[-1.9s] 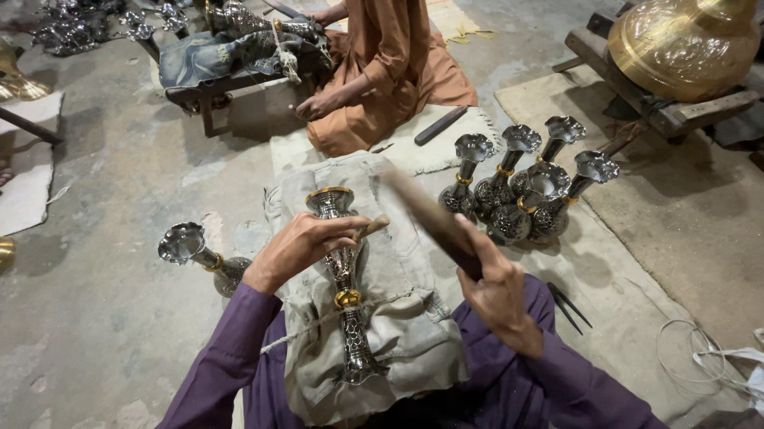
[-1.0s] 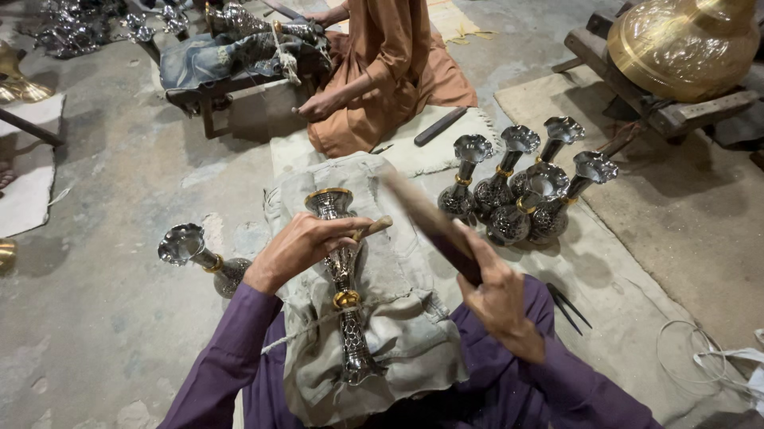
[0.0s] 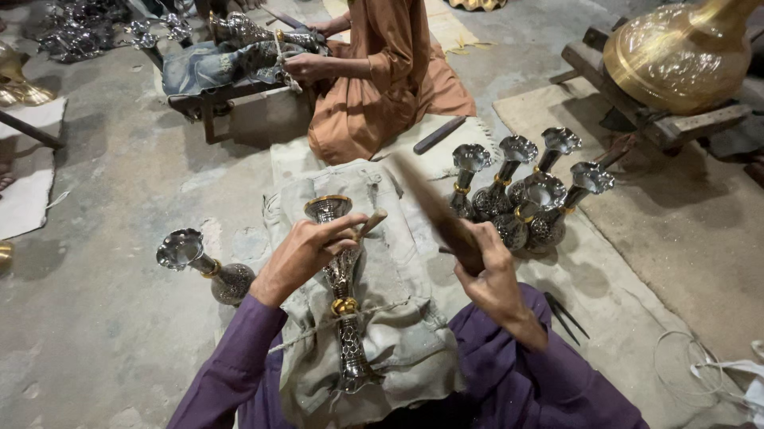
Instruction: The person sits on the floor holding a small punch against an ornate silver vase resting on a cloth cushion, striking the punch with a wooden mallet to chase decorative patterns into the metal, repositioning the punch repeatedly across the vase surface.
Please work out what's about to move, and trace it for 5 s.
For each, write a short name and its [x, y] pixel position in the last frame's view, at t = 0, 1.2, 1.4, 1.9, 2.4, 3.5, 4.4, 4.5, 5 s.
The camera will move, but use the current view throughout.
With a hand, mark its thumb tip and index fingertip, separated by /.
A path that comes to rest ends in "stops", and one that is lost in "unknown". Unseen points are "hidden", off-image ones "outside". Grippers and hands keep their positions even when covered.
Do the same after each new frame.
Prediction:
flat wooden mallet stick: [439, 217] [468, 250] [442, 222] [447, 221] [443, 231] [459, 262] [460, 263] [443, 259] [461, 264]
small metal punch: [370, 224] [354, 220] [369, 226] [373, 226] [374, 228] [377, 233] stops
right hand: [458, 263]/[454, 221] [414, 315]/[423, 304] [441, 280]/[450, 253] [455, 274]/[464, 224] [466, 278]/[473, 230] [460, 293]/[474, 252] [461, 302]/[475, 260] stops

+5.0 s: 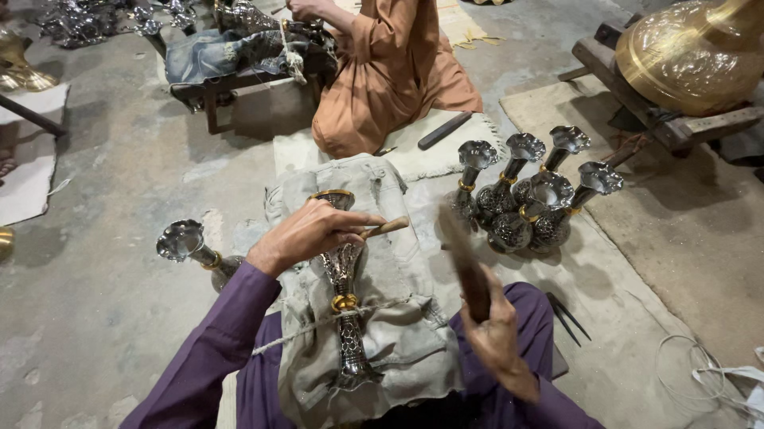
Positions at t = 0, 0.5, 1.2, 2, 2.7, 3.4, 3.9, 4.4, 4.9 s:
flat wooden mallet stick: [464, 262] [469, 242] [461, 255] [450, 220] [470, 224] [477, 228] [471, 249] [445, 249] [447, 249]
small metal punch: [384, 229] [384, 221] [366, 193] [383, 214] [385, 215] [386, 218] stops
left hand: [365, 245]/[384, 219] [366, 241]/[385, 209] [359, 220]/[371, 185] [368, 237]/[383, 203] [369, 238]/[384, 207] stops
right hand: [466, 304]/[479, 261] [471, 290]/[485, 243] [464, 313]/[480, 258] [457, 271]/[467, 227] [472, 276]/[484, 226] [465, 287]/[483, 237] [463, 293]/[485, 242] [463, 299]/[484, 251] [464, 303]/[475, 253]

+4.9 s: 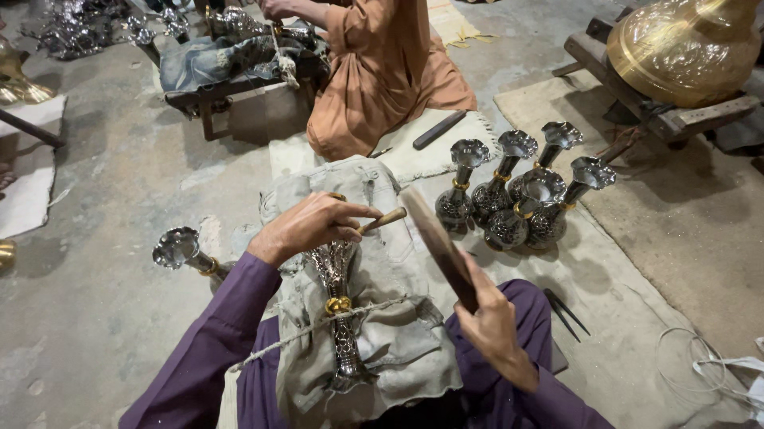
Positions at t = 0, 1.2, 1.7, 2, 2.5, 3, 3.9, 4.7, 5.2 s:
flat wooden mallet stick: [441, 248] [471, 240] [480, 247] [449, 257] [426, 253] [436, 239] [392, 218] [354, 175] [349, 168]
small metal punch: [382, 220] [387, 219] [387, 225] [375, 208] [369, 214] [374, 218] [314, 219] stops
left hand: [358, 240]/[380, 211] [365, 238]/[385, 211] [362, 239]/[384, 217] [359, 230]/[372, 203] [352, 235]/[366, 204] [356, 238]/[374, 208] [324, 239]/[309, 207] stops
right hand: [459, 301]/[468, 252] [457, 288]/[469, 250] [454, 295]/[470, 254] [460, 302]/[467, 259] [444, 289]/[438, 243] [460, 276]/[466, 230] [444, 249]/[429, 209] [420, 193]/[388, 155] [418, 199]/[387, 160]

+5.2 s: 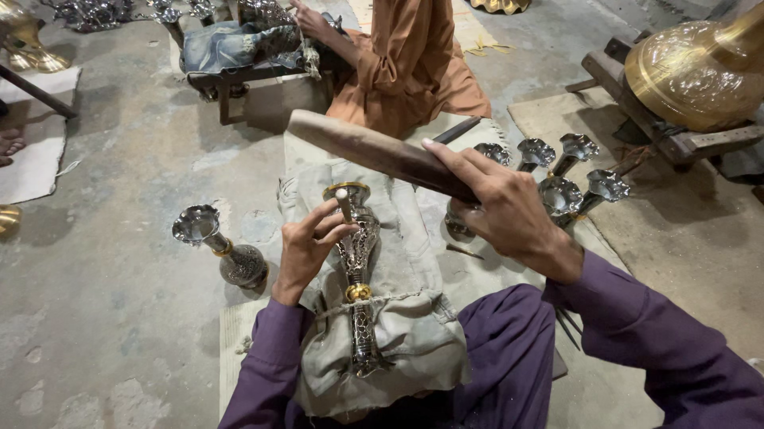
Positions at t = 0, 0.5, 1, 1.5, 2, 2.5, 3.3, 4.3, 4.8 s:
flat wooden mallet stick: [389, 157] [390, 158] [393, 153] [396, 184] [407, 188] [383, 142] [399, 141] [395, 172] [396, 163]
right hand: [452, 193]/[428, 152] [451, 197]/[427, 147] [451, 195]/[432, 152] [451, 203]/[430, 158] [457, 210]/[426, 171] [447, 167]/[418, 129] [453, 194]/[436, 139] [454, 196]/[430, 150] [456, 197]/[436, 146]

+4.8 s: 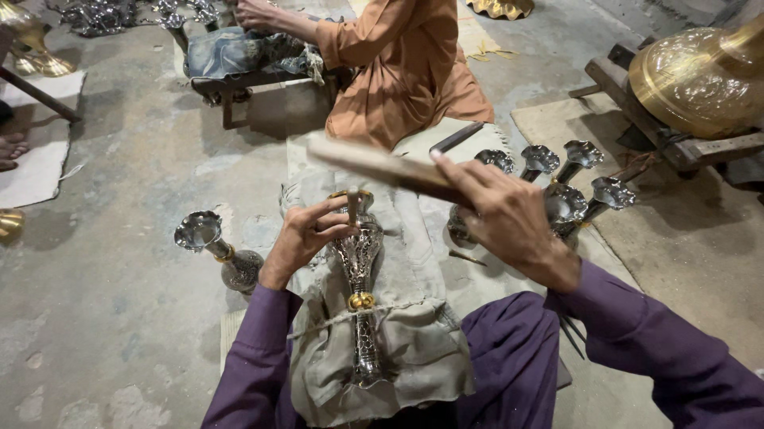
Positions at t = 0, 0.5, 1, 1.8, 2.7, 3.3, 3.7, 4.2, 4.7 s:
flat wooden mallet stick: [400, 172] [409, 167] [414, 162] [410, 155] [388, 145] [393, 152] [404, 167] [406, 164] [409, 162]
small metal punch: [353, 210] [356, 207] [356, 206] [350, 200] [339, 194] [341, 195] stops
left hand: [349, 230]/[352, 194] [350, 226]/[356, 193] [349, 223]/[355, 193] [351, 224]/[349, 187] [346, 216]/[343, 179] [346, 217]/[344, 179] [345, 217]/[347, 180] stops
right hand: [461, 206]/[441, 155] [461, 206]/[448, 159] [451, 214]/[443, 162] [465, 194]/[445, 138] [454, 186]/[426, 137] [456, 183]/[423, 132] [456, 187]/[419, 139] [460, 187]/[430, 141] [465, 188]/[432, 137]

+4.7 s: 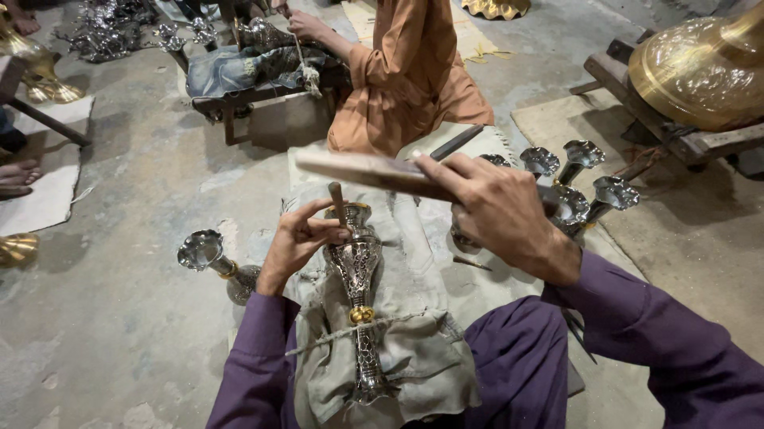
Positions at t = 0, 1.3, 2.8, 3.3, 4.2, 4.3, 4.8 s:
flat wooden mallet stick: [400, 176] [407, 175] [401, 155] [404, 160] [418, 187] [431, 208] [404, 175]
small metal punch: [339, 205] [338, 208] [340, 206] [342, 205] [343, 219] stops
left hand: [343, 229]/[347, 195] [347, 230]/[339, 200] [347, 231]/[339, 198] [347, 231]/[340, 197] [353, 241]/[342, 208] stops
right hand: [457, 200]/[421, 151] [460, 187]/[423, 156] [469, 192]/[437, 142] [470, 187]/[435, 147] [480, 211]/[445, 170] [475, 212]/[439, 182] [461, 185]/[432, 154]

